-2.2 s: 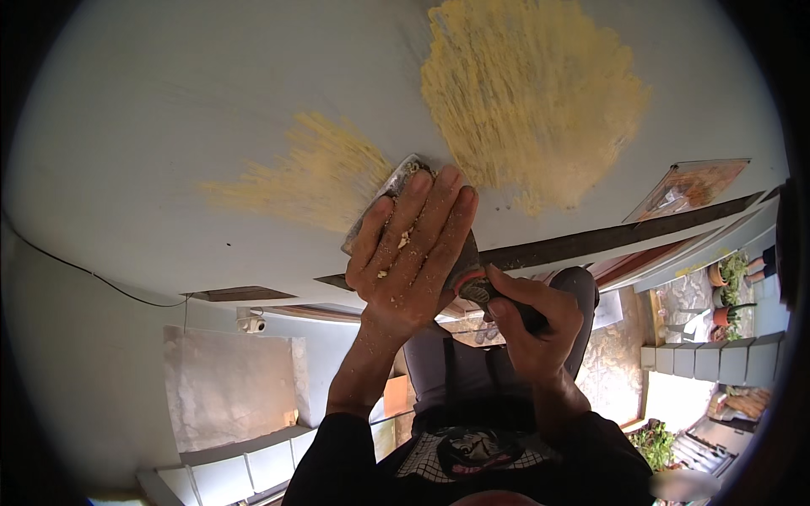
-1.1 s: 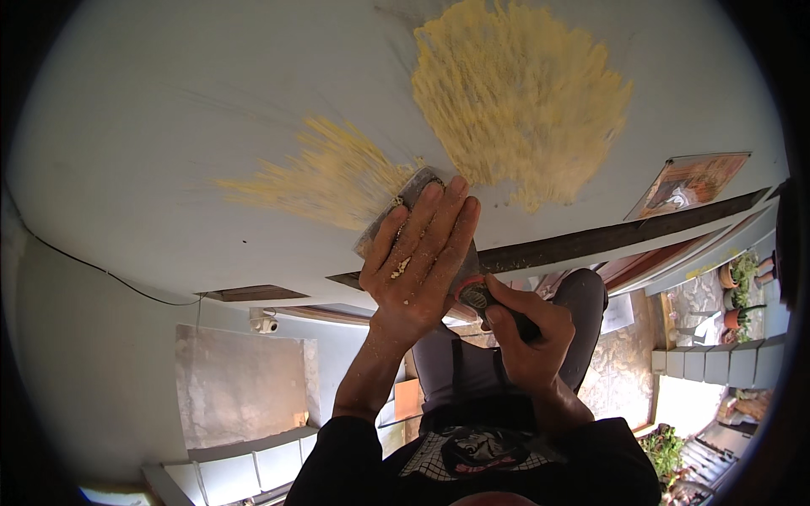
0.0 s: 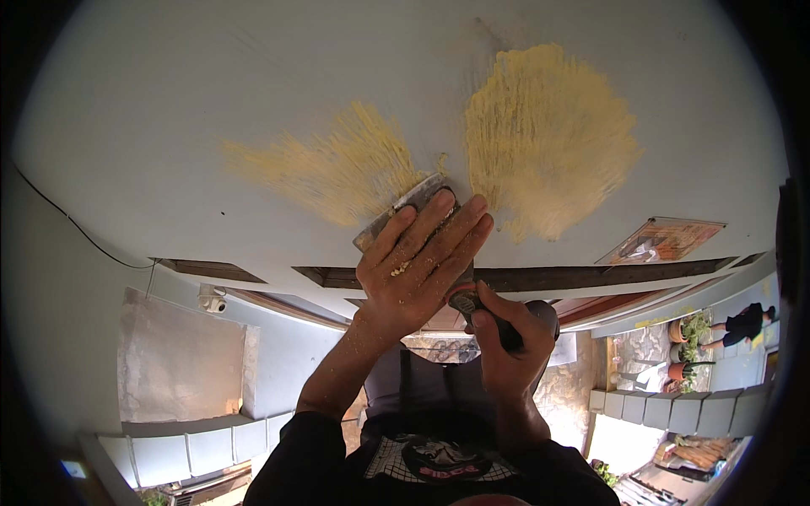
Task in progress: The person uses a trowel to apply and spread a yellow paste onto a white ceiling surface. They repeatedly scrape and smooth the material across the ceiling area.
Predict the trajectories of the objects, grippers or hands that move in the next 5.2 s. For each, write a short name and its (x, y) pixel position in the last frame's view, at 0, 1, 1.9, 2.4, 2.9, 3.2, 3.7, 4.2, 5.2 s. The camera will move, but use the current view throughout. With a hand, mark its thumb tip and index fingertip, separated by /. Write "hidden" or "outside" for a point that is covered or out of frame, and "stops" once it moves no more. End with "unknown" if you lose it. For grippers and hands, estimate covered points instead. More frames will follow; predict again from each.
metal putty knife with black and orange handle: (443, 262) (451, 261) (455, 248) (452, 239) (455, 255) (453, 244) (451, 254) (458, 248) (443, 223)
left hand: (479, 261)/(481, 220) (486, 287)/(488, 240) (489, 260)/(498, 226) (478, 252)/(494, 217) (499, 280)/(495, 227) (499, 271)/(494, 215) (478, 253)/(493, 220) unknown
right hand: (470, 313)/(477, 282) (482, 320)/(487, 297) (487, 314)/(496, 288) (484, 305)/(496, 281) (488, 318)/(497, 291) (490, 312)/(498, 284) (492, 310)/(500, 285) (492, 316)/(499, 288) (485, 306)/(493, 276)

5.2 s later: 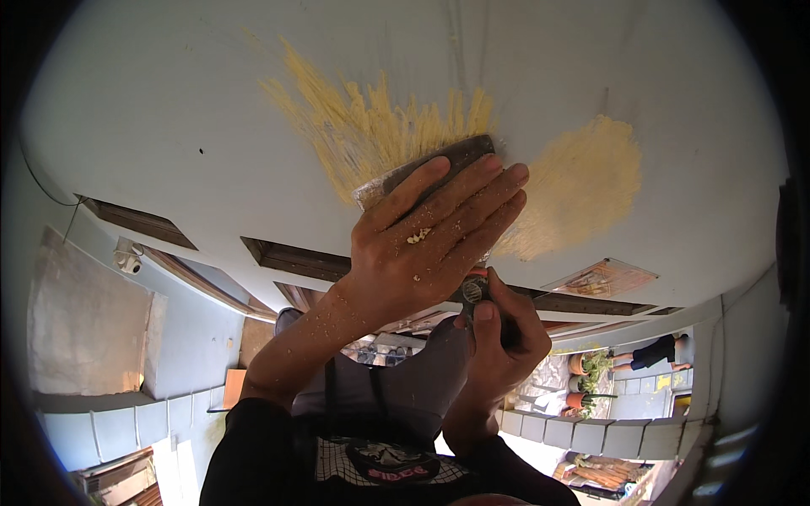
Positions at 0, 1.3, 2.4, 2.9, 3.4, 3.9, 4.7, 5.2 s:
metal putty knife with black and orange handle: (452, 228) (438, 253) (461, 235) (437, 267) (441, 232) (440, 244) (448, 266) (457, 248)
left hand: (493, 256)/(503, 220) (476, 259)/(492, 231) (512, 267)/(515, 217) (485, 266)/(494, 226) (479, 236)/(502, 193) (477, 255)/(490, 212) (483, 256)/(497, 217) (489, 244)/(505, 204)
right hand: (469, 314)/(481, 287) (463, 320)/(474, 296) (478, 316)/(491, 288) (456, 322)/(472, 292) (454, 312)/(468, 278) (448, 320)/(462, 291) (460, 322)/(475, 290) (463, 323)/(483, 286)

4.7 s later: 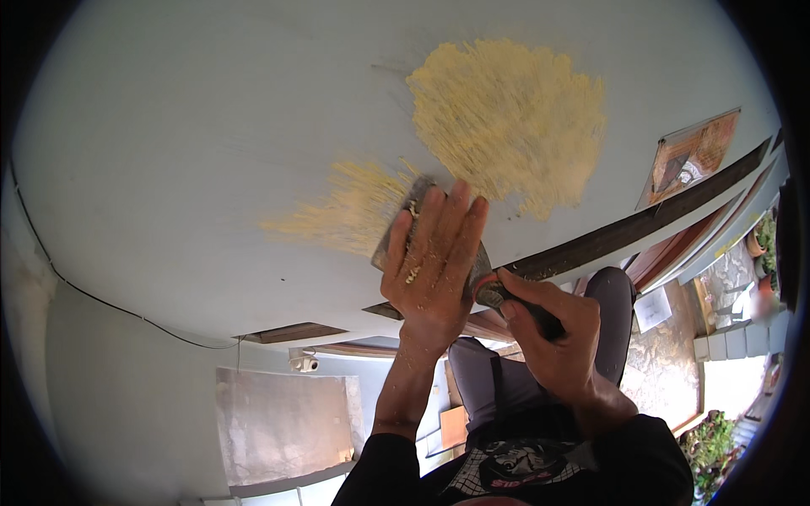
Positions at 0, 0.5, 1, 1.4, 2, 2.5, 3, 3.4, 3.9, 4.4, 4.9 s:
metal putty knife with black and orange handle: (461, 262) (451, 246) (456, 255) (464, 262) (461, 272) (451, 266) (446, 262) (455, 274) (450, 256) (443, 217) (483, 253)
left hand: (489, 234)/(478, 194) (481, 224)/(469, 182) (477, 234)/(465, 190) (476, 233)/(467, 192) (483, 243)/(466, 203) (464, 240)/(464, 205) (464, 235)/(463, 200) (471, 241)/(470, 207) (476, 231)/(466, 191) (466, 196)/(452, 150) (505, 241)/(497, 201)
right hand: (509, 300)/(504, 266) (505, 302)/(500, 262) (507, 309)/(503, 271) (506, 309)/(502, 272) (503, 311)/(501, 275) (498, 316)/(496, 279) (496, 315)/(494, 278) (502, 313)/(498, 277) (498, 306)/(494, 269) (507, 263)/(498, 228) (529, 288)/(527, 256)

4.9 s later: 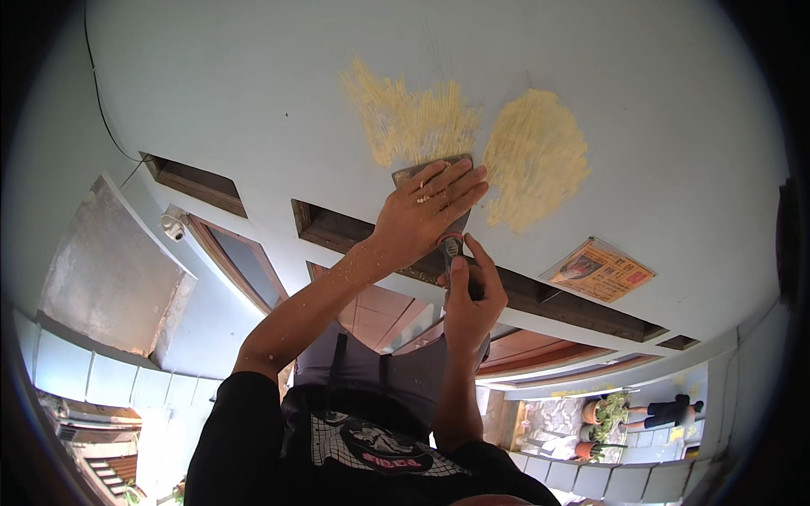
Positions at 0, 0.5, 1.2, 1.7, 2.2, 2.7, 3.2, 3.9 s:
metal putty knife with black and orange handle: (444, 218) (492, 199) (458, 110) (459, 234) (477, 235) (483, 241) (491, 243) (490, 250)
left hand: (462, 222)/(486, 190) (415, 230)/(428, 204) (423, 222)/(436, 226) (417, 215)/(423, 205) (455, 203)/(454, 221) (472, 202)/(471, 212) (477, 209)/(476, 222) (475, 208)/(475, 224)
right hand: (457, 264)/(466, 243) (505, 254)/(523, 235) (466, 176)/(478, 157) (464, 271)/(446, 261) (485, 271)/(441, 277) (488, 284)/(459, 274) (471, 288)/(457, 288) (454, 301)/(458, 297)

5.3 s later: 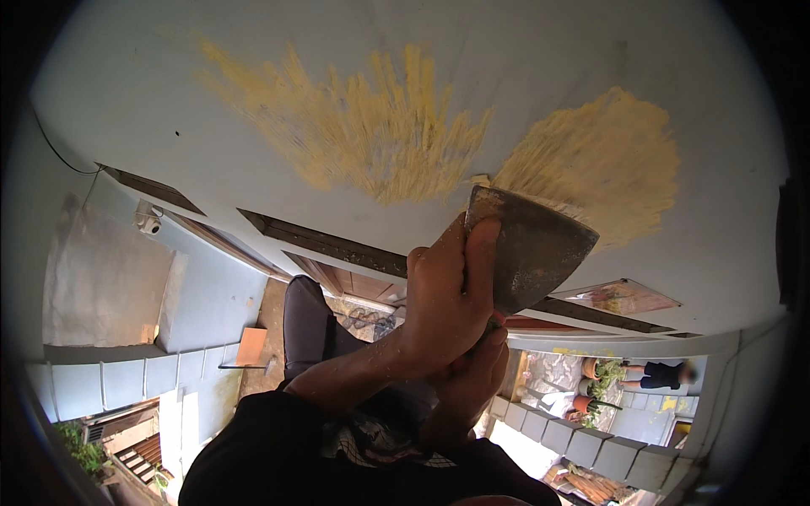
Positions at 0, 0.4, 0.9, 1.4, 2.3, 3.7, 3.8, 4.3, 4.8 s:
metal putty knife with black and orange handle: (509, 272) (529, 257) (506, 276) (506, 284) (502, 288) (486, 287) (484, 292) (485, 283) (479, 286)
left hand: (485, 226)/(482, 240) (510, 199)/(502, 221) (476, 227)/(475, 264) (469, 247)/(460, 266) (469, 244)/(453, 272) (452, 249)/(438, 280) (451, 253)/(439, 283) (452, 235)/(439, 268) (448, 243)/(431, 273)
right hand: (478, 332)/(457, 317) (443, 330)/(492, 302) (447, 332)/(457, 315) (457, 338)/(460, 313) (473, 351)/(458, 328) (405, 353)/(452, 330) (403, 356)/(452, 330) (455, 332)/(441, 315) (454, 347)/(428, 326)

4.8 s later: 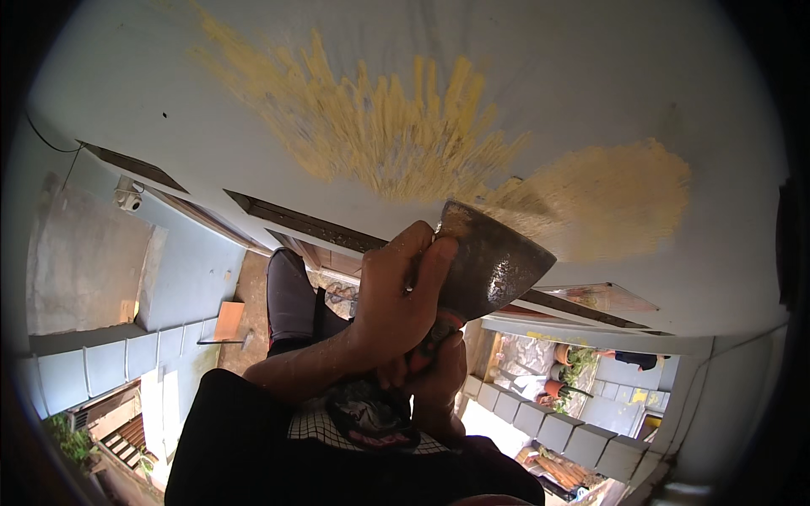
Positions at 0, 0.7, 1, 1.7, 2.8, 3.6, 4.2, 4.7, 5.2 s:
metal putty knife with black and orange handle: (472, 282) (478, 289) (478, 284) (497, 271) (516, 267) (514, 257) (500, 259) (525, 264) (550, 235)
left hand: (448, 240)/(428, 268) (466, 242)/(442, 265) (464, 247)/(441, 267) (483, 233)/(470, 242) (507, 226)/(489, 235) (505, 214)/(488, 227) (498, 210)/(475, 232) (520, 222)/(501, 233) (552, 198)/(523, 216)
right hand: (444, 339)/(417, 316) (483, 328)/(427, 331) (479, 325)/(419, 314) (489, 310)/(438, 290) (504, 316)/(453, 283) (506, 305)/(447, 285) (497, 309)/(444, 274) (518, 315)/(453, 290) (533, 303)/(467, 282)

